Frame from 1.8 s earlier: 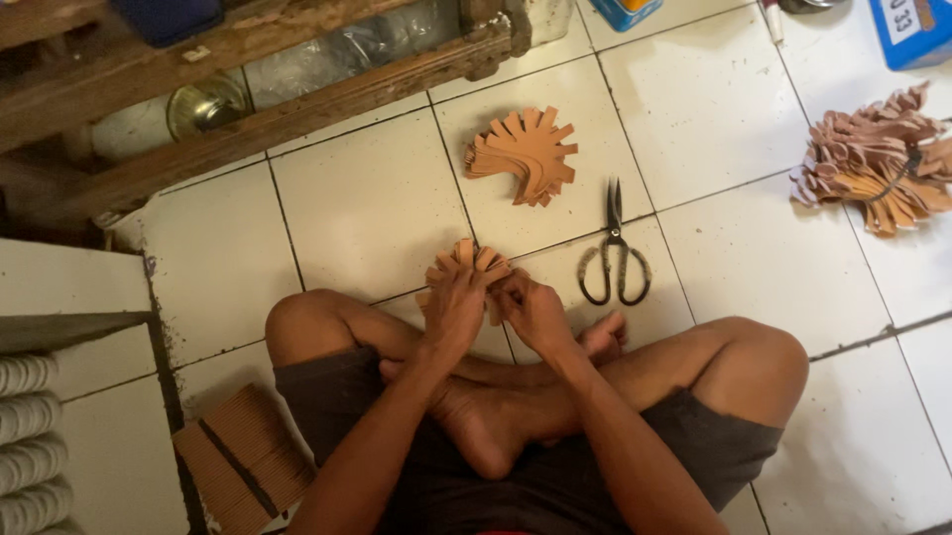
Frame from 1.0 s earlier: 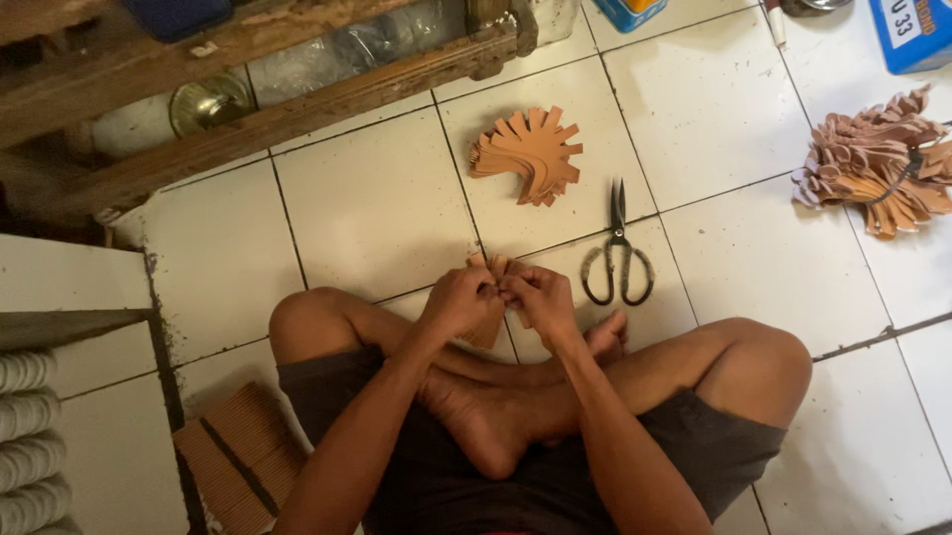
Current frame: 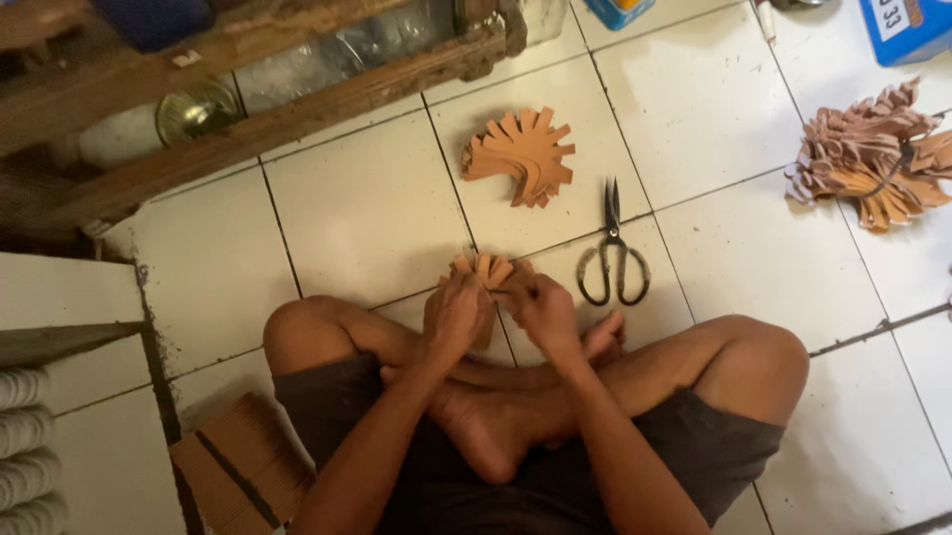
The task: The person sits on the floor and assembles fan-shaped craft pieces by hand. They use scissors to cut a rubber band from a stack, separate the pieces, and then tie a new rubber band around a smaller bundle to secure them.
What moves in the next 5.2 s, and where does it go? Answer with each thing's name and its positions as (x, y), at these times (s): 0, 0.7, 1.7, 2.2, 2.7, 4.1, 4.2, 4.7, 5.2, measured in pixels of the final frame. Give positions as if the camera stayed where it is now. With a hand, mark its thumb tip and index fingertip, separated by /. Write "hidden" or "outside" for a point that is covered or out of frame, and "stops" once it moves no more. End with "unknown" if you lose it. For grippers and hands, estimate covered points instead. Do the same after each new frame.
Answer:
tied bundle of tan fan-shaped pieces: (485, 288) (493, 302) (487, 297) (486, 293) (501, 276) stops
left hand: (485, 290)/(478, 282) (483, 291)/(483, 302) (495, 288)/(495, 284) (488, 299)/(488, 291) (503, 297)/(505, 285) (504, 285)/(505, 286) (503, 283)/(508, 288) (502, 279)/(501, 283) (497, 277)/(494, 284)
right hand: (514, 287)/(512, 292) (501, 307)/(504, 305) (499, 294)/(502, 288) (505, 289)/(507, 293) (516, 289)/(515, 273) (515, 279)/(519, 273) (510, 286)/(515, 279) (503, 301)/(505, 292) (500, 294)/(505, 272)

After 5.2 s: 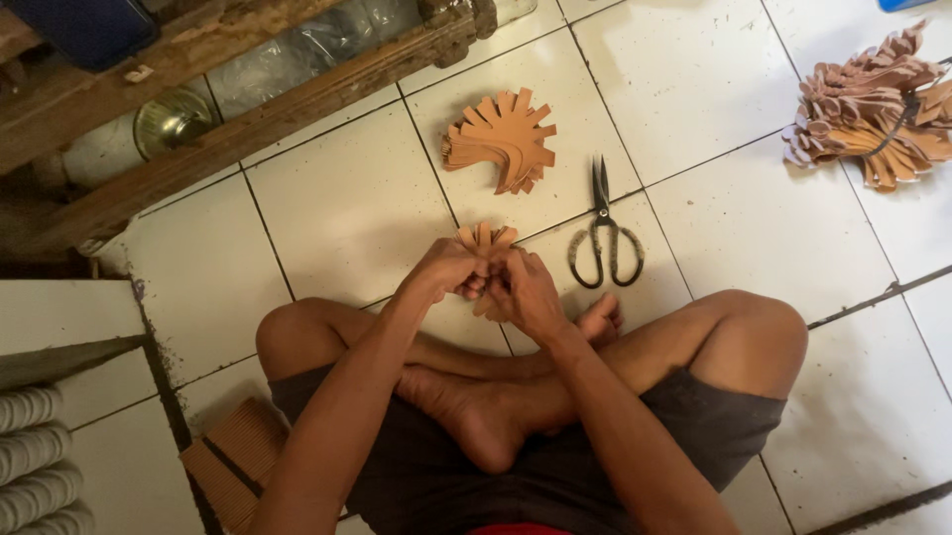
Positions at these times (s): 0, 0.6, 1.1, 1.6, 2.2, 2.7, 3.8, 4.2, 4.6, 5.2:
tied bundle of tan fan-shaped pieces: (489, 259) (486, 257) (484, 259) (478, 261) (474, 265) (470, 261) (473, 273) stops
left hand: (488, 266)/(486, 272) (487, 262)/(483, 269) (481, 264)/(480, 269) (475, 264)/(475, 270) (474, 273)/(474, 276) (479, 273)/(472, 274) (476, 279)/(484, 267) (474, 281)/(478, 276) (475, 284)/(477, 273) (469, 281)/(465, 279)
right hand: (492, 283)/(495, 261) (487, 281)/(493, 254) (485, 277)/(486, 248) (478, 281)/(478, 258) (475, 290)/(480, 266) (472, 289)/(477, 267) (483, 286)/(487, 244) (492, 283)/(487, 259) (487, 285)/(485, 276) (501, 281)/(507, 278)

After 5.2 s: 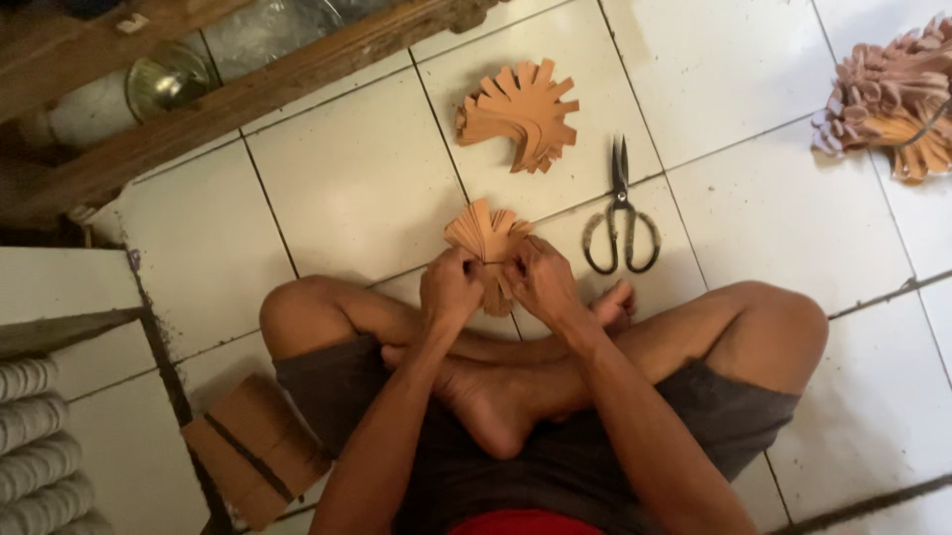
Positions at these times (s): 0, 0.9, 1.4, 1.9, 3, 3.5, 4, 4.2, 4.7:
left hand: (477, 260)/(473, 258) (490, 276)/(490, 262) (493, 258)/(494, 266) (486, 256)/(482, 264) (490, 250)/(486, 252) (484, 252)/(488, 243) stops
right hand: (511, 262)/(516, 258) (503, 246)/(507, 246) (499, 266)/(496, 260) (496, 276)/(493, 263) (487, 271)/(491, 241) (496, 269)/(499, 234) (495, 269)/(495, 231) (495, 276)/(496, 225) (495, 269)/(493, 220)

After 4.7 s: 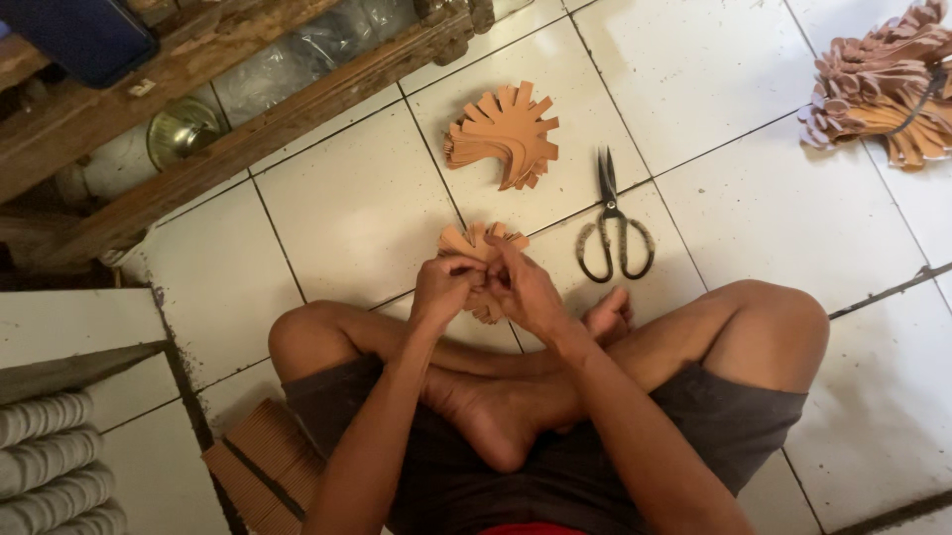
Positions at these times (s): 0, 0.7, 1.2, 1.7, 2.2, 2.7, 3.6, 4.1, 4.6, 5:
tied bundle of tan fan-shaped pieces: (482, 262) (492, 262) (502, 263) (501, 258) stops
left hand: (482, 271)/(487, 266) (484, 275)/(480, 277) (489, 279)/(484, 279) (492, 282)/(493, 266) (497, 277)/(496, 270) (496, 278)/(494, 272) (491, 281)/(491, 272) (499, 272)/(504, 275) (496, 268)/(495, 272) (495, 264)/(494, 268)
right hand: (493, 286)/(487, 239) (509, 272)/(518, 264) (519, 257)/(520, 272) (517, 255)/(516, 267) (515, 257)/(517, 261) (512, 258)/(516, 262) (514, 256)/(512, 261) (505, 275)/(507, 265) (499, 292)/(501, 277) (499, 280)/(497, 244)

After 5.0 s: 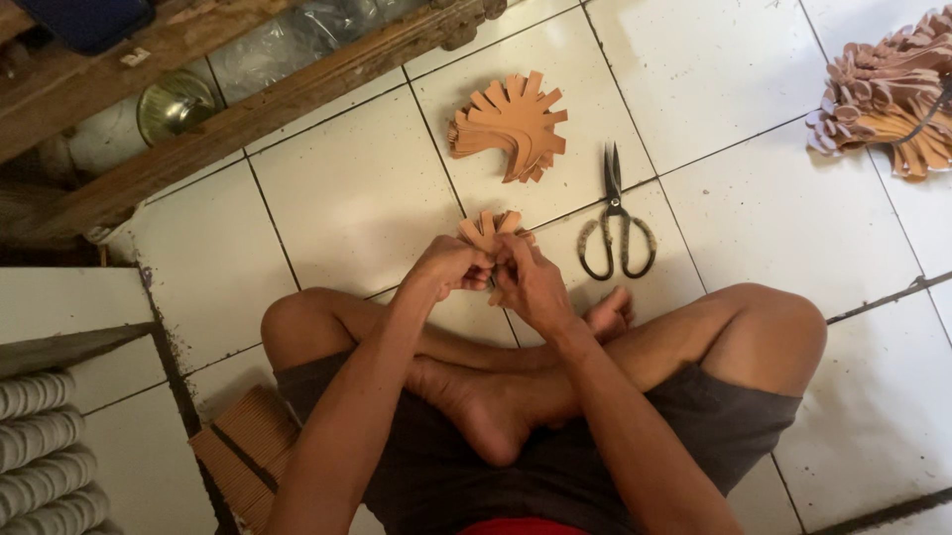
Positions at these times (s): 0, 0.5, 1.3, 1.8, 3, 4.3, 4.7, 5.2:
left hand: (494, 256)/(493, 260) (488, 261)/(485, 268) (486, 261)/(489, 253) (485, 262)/(492, 247) (484, 261)/(488, 248) (495, 270)/(501, 257) (502, 268)/(503, 258) (505, 274)/(504, 269)
right hand: (498, 273)/(498, 236) (491, 277)/(488, 246) (494, 277)/(500, 246) (503, 268)/(501, 234) (496, 270)/(498, 243) (507, 275)/(505, 252) (511, 280)/(508, 265) (525, 273)/(529, 277)

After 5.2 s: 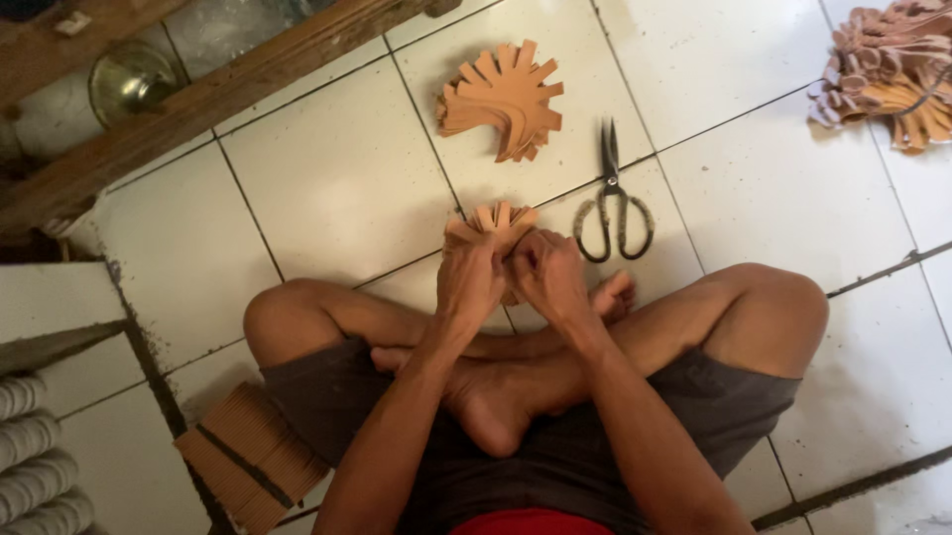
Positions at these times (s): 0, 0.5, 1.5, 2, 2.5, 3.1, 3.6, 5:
tied bundle of tan fan-shaped pieces: (495, 242) (523, 212) (509, 174) (325, 260) outside hidden hidden hidden
stack of tan fan-shaped pieces: (504, 98) (504, 98) (504, 98) (504, 98) (504, 98) (504, 98) (504, 98) (461, 56)
left hand: (496, 256)/(494, 251) (486, 239)/(474, 229) (535, 202)/(520, 169) (383, 301)/(360, 267) outside outside (111, 506)/(103, 502) (514, 81)/(477, 62)
right hand: (517, 255)/(521, 259) (559, 203)/(567, 199) (532, 189)/(539, 162) (346, 236)/(328, 215) (299, 281)/(305, 281) (347, 213)/(360, 197) (531, 166)/(519, 130) (490, 54)/(488, 28)

